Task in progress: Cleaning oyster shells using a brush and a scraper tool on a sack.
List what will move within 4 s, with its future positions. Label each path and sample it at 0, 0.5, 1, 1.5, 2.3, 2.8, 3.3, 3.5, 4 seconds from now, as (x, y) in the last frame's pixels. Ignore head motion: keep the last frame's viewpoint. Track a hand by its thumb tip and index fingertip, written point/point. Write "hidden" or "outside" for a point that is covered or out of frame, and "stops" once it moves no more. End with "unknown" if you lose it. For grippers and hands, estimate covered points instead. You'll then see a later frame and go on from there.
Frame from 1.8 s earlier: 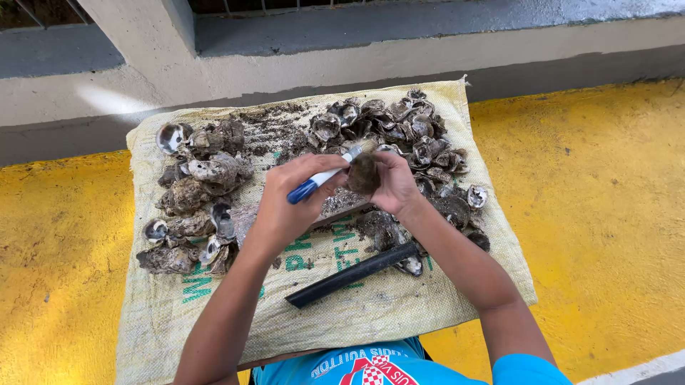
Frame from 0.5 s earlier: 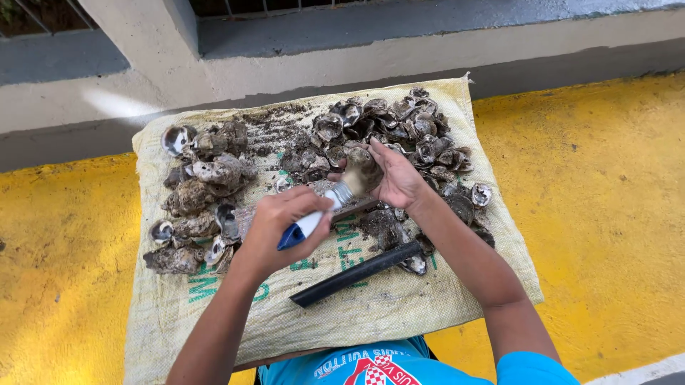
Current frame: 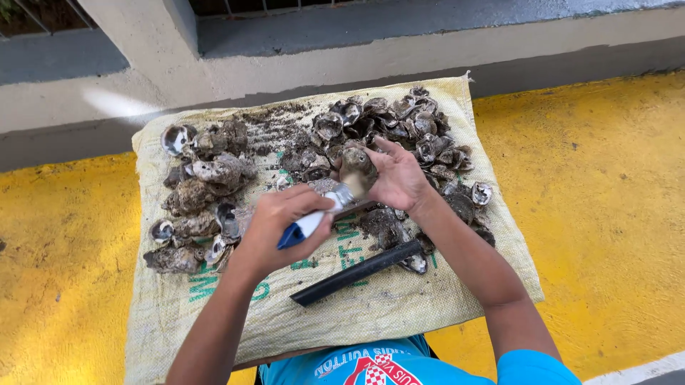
paintbrush with blue and white handle: (324, 210) (340, 185) (344, 185) (331, 173) (307, 169) (312, 171) (313, 174) (332, 194) (329, 192)
flat brown oyster shell: (359, 168) (361, 181) (364, 182) (356, 179) (358, 171) (360, 166) (351, 163) (352, 166) hidden
left hand: (328, 220)/(330, 209) (345, 192)/(341, 188) (349, 194)/(344, 190) (338, 179)/(331, 174) (318, 167)/(314, 161) (322, 172)/(319, 164) (320, 176)/(319, 170) (338, 199)/(340, 195) (335, 196)/(335, 190)
right hand: (379, 134)/(343, 147) (387, 129)/(334, 160) (405, 124)/(336, 157) (404, 130)/(335, 157) (407, 139)/(343, 154) (393, 136)/(348, 146) (351, 189)/(339, 153) (354, 180)/(345, 150) (354, 178)/(344, 170)

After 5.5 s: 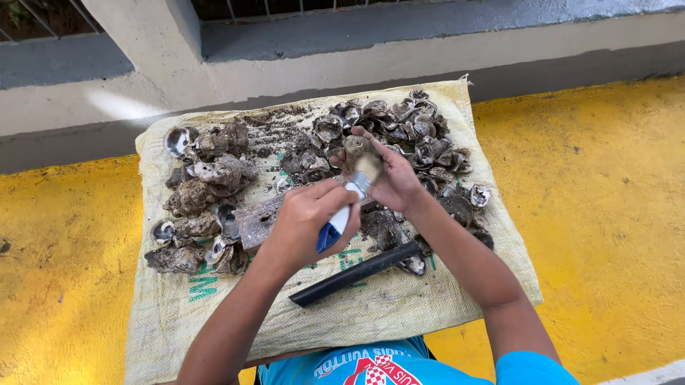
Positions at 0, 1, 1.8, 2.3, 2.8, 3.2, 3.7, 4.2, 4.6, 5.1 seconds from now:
paintbrush with blue and white handle: (348, 203) (336, 190) (319, 192) (339, 186) (332, 187) (331, 190) (327, 192) (316, 193) (335, 218) (324, 218)
flat brown oyster shell: (361, 156) (366, 159) (366, 168) (365, 177) (360, 180) (366, 170) (364, 169) (360, 173) stops
left hand: (355, 207)/(354, 203) (344, 200)/(338, 197) (323, 195)/(326, 191) (349, 200)/(344, 188) (341, 193)/(336, 185) (338, 193)/(337, 188) (333, 197)/(332, 192) (324, 200)/(323, 196) (339, 228)/(340, 223) (329, 225)/(331, 220)
right hand: (374, 138)/(352, 130) (382, 140)/(362, 135) (376, 145)/(351, 146) (390, 136)/(339, 163) (402, 137)/(337, 167) (397, 160)/(350, 153) (398, 151)/(353, 154) (374, 148)/(349, 151) (372, 150)/(349, 151) (369, 151)/(346, 159)

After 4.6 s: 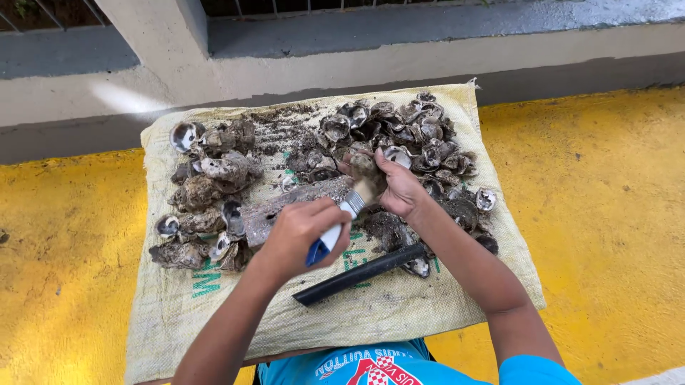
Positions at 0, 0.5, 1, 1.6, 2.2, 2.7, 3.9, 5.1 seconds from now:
paintbrush with blue and white handle: (342, 218) (332, 218) (313, 193) (337, 213) (182, 253) (129, 294) (279, 204) (279, 204)
black tube scraper: (360, 274) (360, 274) (360, 274) (360, 274) (360, 274) (360, 274) (366, 270) (335, 218)
flat brown oyster shell: (365, 173) (362, 175) (360, 181) (353, 176) (316, 188) hidden (218, 235) (218, 235)
left hand: (347, 228)/(347, 224) (337, 225)/(339, 221) (319, 197)/(320, 194) (338, 211)/(338, 207) (190, 251)/(184, 246) (130, 284)/(123, 287) (346, 292)/(346, 262) (324, 262)/(312, 242)
right hand: (380, 150)/(356, 151) (376, 151)/(353, 159) (372, 156)/(348, 160) (403, 144)/(348, 152) (322, 189)/(307, 184) (189, 238)/(183, 232) (402, 154)/(381, 145) (398, 152)/(403, 150)

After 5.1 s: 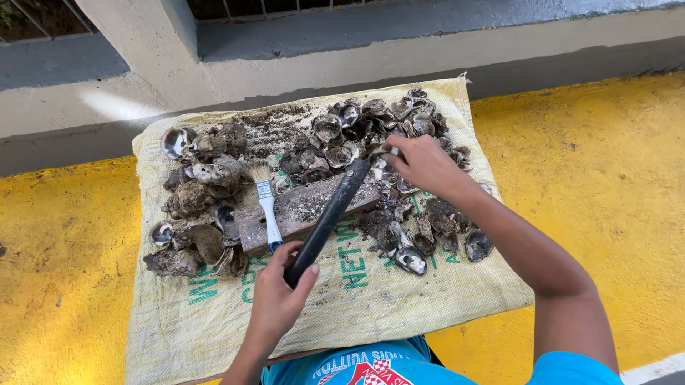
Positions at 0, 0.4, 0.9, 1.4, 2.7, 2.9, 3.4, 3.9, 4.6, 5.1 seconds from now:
paintbrush with blue and white handle: (268, 209) (268, 209) (268, 209) (268, 209) (268, 209) (268, 209) (267, 205) (293, 181) (360, 188) (348, 185)
black tube scraper: (326, 221) (331, 201) (336, 198) (341, 205) (382, 254) (360, 260) (356, 275) stops
cupped oyster shell with pearly interior: (379, 153) (372, 153) (378, 152) (379, 154) (382, 161) (390, 161) (382, 176) (362, 158) (369, 129) (365, 141)
left hand: (315, 266)/(303, 246) (325, 248)/(313, 226) (325, 250)/(307, 220) (331, 246)/(317, 219) (335, 289)/(339, 261) (337, 299)/(340, 260) (267, 249)/(272, 221) (297, 181)/(288, 176) (357, 214)/(370, 193) (344, 209)/(355, 200)
right hand: (387, 152)/(392, 150) (371, 158)/(371, 151) (376, 159)/(375, 152) (374, 157)/(372, 145) (391, 158)/(397, 156) (398, 155)/(403, 154) (393, 155)/(380, 163) (377, 159)/(364, 128) (390, 129)/(375, 110) (380, 136)/(366, 123)

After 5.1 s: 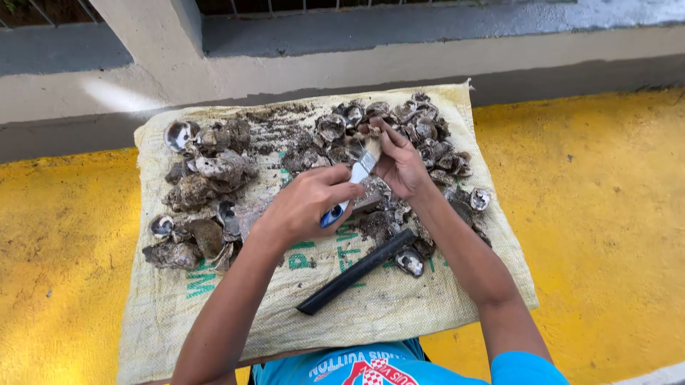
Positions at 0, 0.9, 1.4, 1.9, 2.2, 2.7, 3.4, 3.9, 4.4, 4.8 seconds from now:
paintbrush with blue and white handle: (354, 180) (336, 179) (332, 177) (341, 182) (332, 182) (336, 179) (331, 175) (351, 185) (332, 153) (348, 175)
cupped oyster shell with pearly interior: (370, 138) (364, 144) (365, 149) (358, 150) (362, 154) (361, 153) (368, 171) (378, 160) (363, 152) (372, 150)
left hand: (349, 204)/(360, 195) (343, 190)/(344, 180) (335, 183)/(338, 172) (348, 190)/(348, 179) (339, 192)/(338, 181) (341, 191)/(346, 181) (336, 178)/(337, 168) (358, 190)/(355, 184) (344, 155)/(338, 147) (363, 183)/(357, 173)
right hand: (386, 133)/(372, 119) (384, 134)/(375, 119) (383, 142)/(376, 130) (379, 146)/(376, 130) (377, 143)/(369, 122) (374, 147)/(360, 137) (378, 140)/(360, 149) (386, 136)/(376, 138) (368, 166)/(357, 135) (392, 137)/(372, 132)

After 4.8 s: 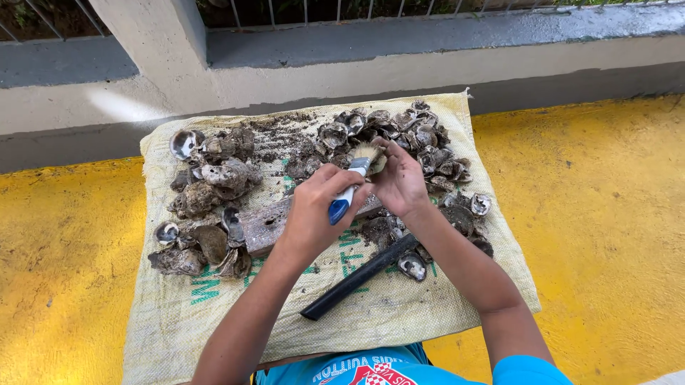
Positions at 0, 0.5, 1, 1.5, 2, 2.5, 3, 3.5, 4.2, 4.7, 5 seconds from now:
paintbrush with blue and white handle: (351, 183) (359, 192) (346, 189) (343, 190) (304, 162) (343, 186) (335, 172) (335, 177) (317, 164) (315, 162) (304, 163)
cupped oyster shell with pearly interior: (374, 158) (393, 165) (387, 160) (379, 173) (373, 169) (371, 176) (371, 175) (371, 175) (371, 177) stops
left hand: (365, 191)/(360, 181) (362, 191)/(360, 185) (355, 195)/(349, 185) (349, 199)/(350, 188) (312, 166)/(307, 151) (353, 186)/(350, 180) (340, 165)/(336, 168) (342, 172)/(338, 169) (322, 157)/(323, 159) (320, 156)/(320, 160) (305, 153)/(307, 156)
right hand: (392, 145)/(373, 141) (405, 149)/(401, 148) (400, 144)/(386, 142) (407, 140)/(369, 157) (388, 143)/(367, 149) (381, 145)/(357, 153) (379, 148)/(360, 156) (382, 149)/(364, 156) (387, 146)/(371, 158) (368, 157)/(358, 175) (369, 159)/(355, 170)

